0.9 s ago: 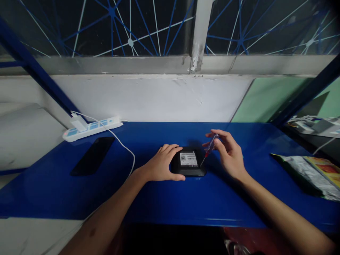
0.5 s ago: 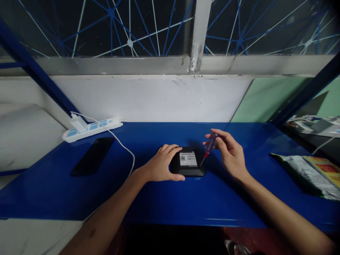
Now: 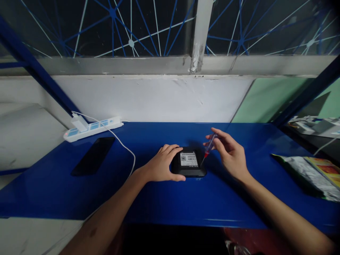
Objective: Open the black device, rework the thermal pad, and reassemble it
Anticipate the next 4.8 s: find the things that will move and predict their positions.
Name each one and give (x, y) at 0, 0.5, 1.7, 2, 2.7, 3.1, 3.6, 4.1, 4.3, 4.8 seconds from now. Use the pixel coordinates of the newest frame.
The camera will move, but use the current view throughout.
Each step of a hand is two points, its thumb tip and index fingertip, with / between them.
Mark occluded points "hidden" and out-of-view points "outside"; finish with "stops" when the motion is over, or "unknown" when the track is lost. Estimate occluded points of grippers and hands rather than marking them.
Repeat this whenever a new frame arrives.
small screwdriver with clear purple handle and red collar: (209, 149) (209, 149) (194, 149) stops
left hand: (185, 182)/(183, 149) (184, 184)/(183, 149) (190, 186)/(189, 151) stops
right hand: (214, 140)/(211, 130) (213, 140)/(211, 129) (199, 142)/(200, 133) (204, 141)/(201, 133) (200, 143)/(199, 135) (204, 142)/(199, 131) (200, 143)/(199, 134) (200, 143)/(200, 136) (201, 143)/(200, 135) (201, 143)/(200, 132)

